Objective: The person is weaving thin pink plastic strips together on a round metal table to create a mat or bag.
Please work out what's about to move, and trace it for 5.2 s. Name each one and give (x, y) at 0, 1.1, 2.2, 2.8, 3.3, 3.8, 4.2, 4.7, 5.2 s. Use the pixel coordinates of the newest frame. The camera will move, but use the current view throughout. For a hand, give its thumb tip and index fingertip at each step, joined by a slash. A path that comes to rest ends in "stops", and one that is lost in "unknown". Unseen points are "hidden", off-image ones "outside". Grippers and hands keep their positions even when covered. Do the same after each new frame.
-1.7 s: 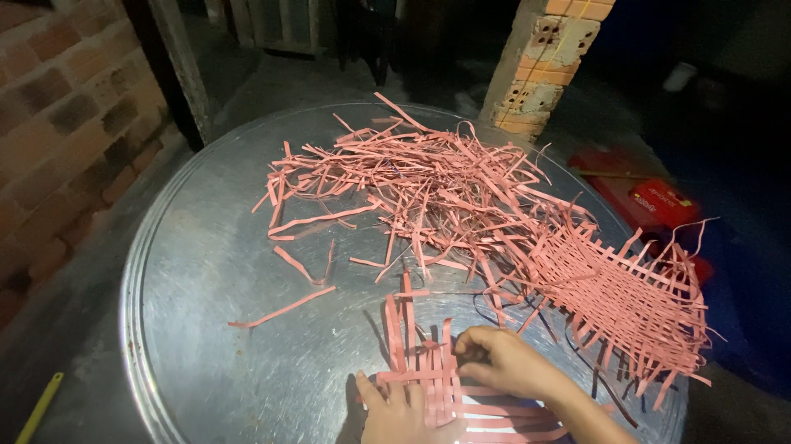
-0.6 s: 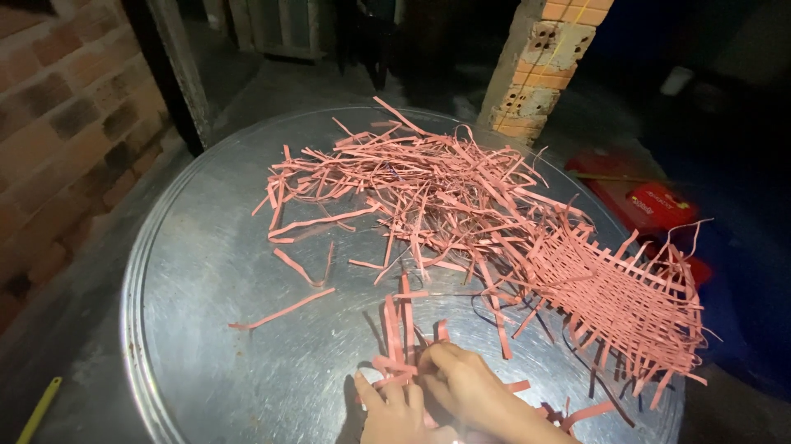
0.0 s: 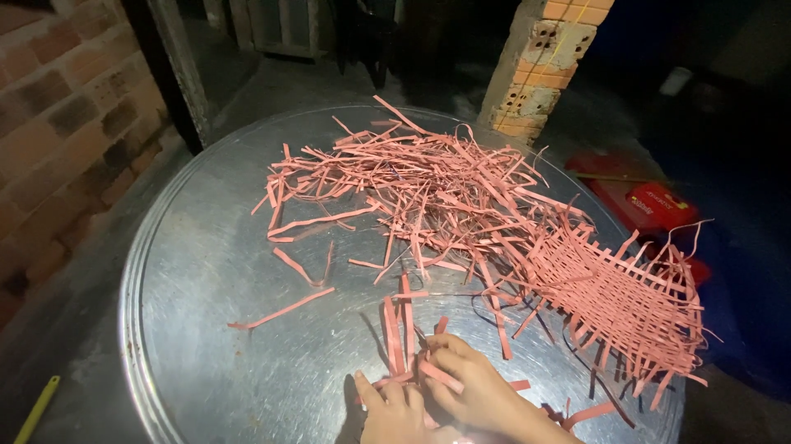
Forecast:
pink plastic weaving strip: (441, 376) (485, 366) (425, 364) (401, 375) (398, 375) (398, 373) (416, 374) (434, 382) (454, 373)
left hand: (451, 428)/(420, 375) (454, 423)/(441, 398) (452, 429)/(439, 395) (452, 423)/(436, 402) (441, 427)/(412, 380) (446, 428)/(427, 396) (455, 429)/(409, 377) (456, 424)/(423, 378) (451, 441)/(450, 415)
right hand: (433, 384)/(427, 369) (448, 382)/(455, 375) (434, 371)/(426, 375) (441, 370)/(429, 352) (424, 378)/(414, 367) (415, 381)/(412, 366) (419, 383)/(417, 368) (413, 377)/(422, 376) (425, 365)/(419, 366)

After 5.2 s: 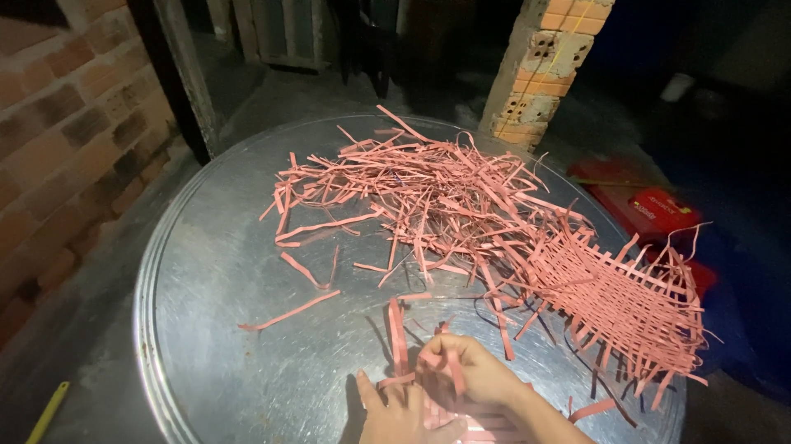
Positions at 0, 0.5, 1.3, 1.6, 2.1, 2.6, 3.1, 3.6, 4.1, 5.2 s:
pink plastic weaving strip: (456, 371) (434, 368) (399, 364) (401, 371) (423, 371) (420, 372) (420, 374) (421, 376) (421, 377) (400, 385)
left hand: (454, 439)/(454, 413) (452, 423)/(411, 370) (458, 416)/(414, 365) (458, 422)/(423, 371) (462, 420)/(429, 358) (460, 420)/(429, 364) (457, 423)/(422, 365) (452, 433)/(448, 408) (446, 430)/(446, 420) (441, 433)/(452, 412)
right hand: (428, 364)/(422, 365) (410, 359)/(403, 368) (427, 363)/(423, 340) (430, 372)/(422, 336) (465, 383)/(461, 364) (459, 399)/(457, 379) (457, 396)/(457, 384) (456, 397)/(452, 380) (452, 404)/(443, 375) (399, 379)/(386, 370)

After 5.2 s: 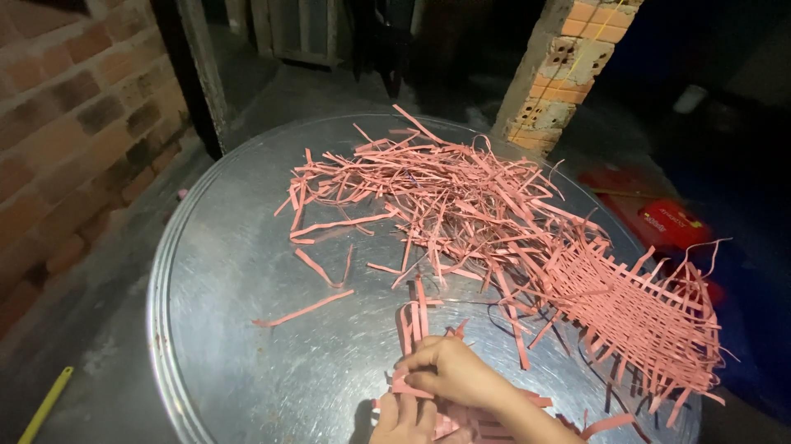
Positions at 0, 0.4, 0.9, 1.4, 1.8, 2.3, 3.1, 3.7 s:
pink plastic weaving strip: (413, 388) (411, 394) (410, 395) (410, 394) (425, 386) (424, 386) (425, 404) (426, 392)
left hand: (450, 439)/(462, 419) (431, 428)/(419, 405) (430, 425)/(418, 405) (441, 435)/(412, 401) (439, 425)/(414, 398) (431, 425)/(413, 400) (439, 428)/(411, 394) (425, 422)/(422, 396)
right hand: (412, 383)/(399, 373) (410, 386)/(411, 375) (415, 387)/(418, 374) (413, 386)/(405, 373) (409, 389)/(414, 377) (413, 388)/(414, 373) (413, 395)/(419, 384) (409, 380)/(416, 373)

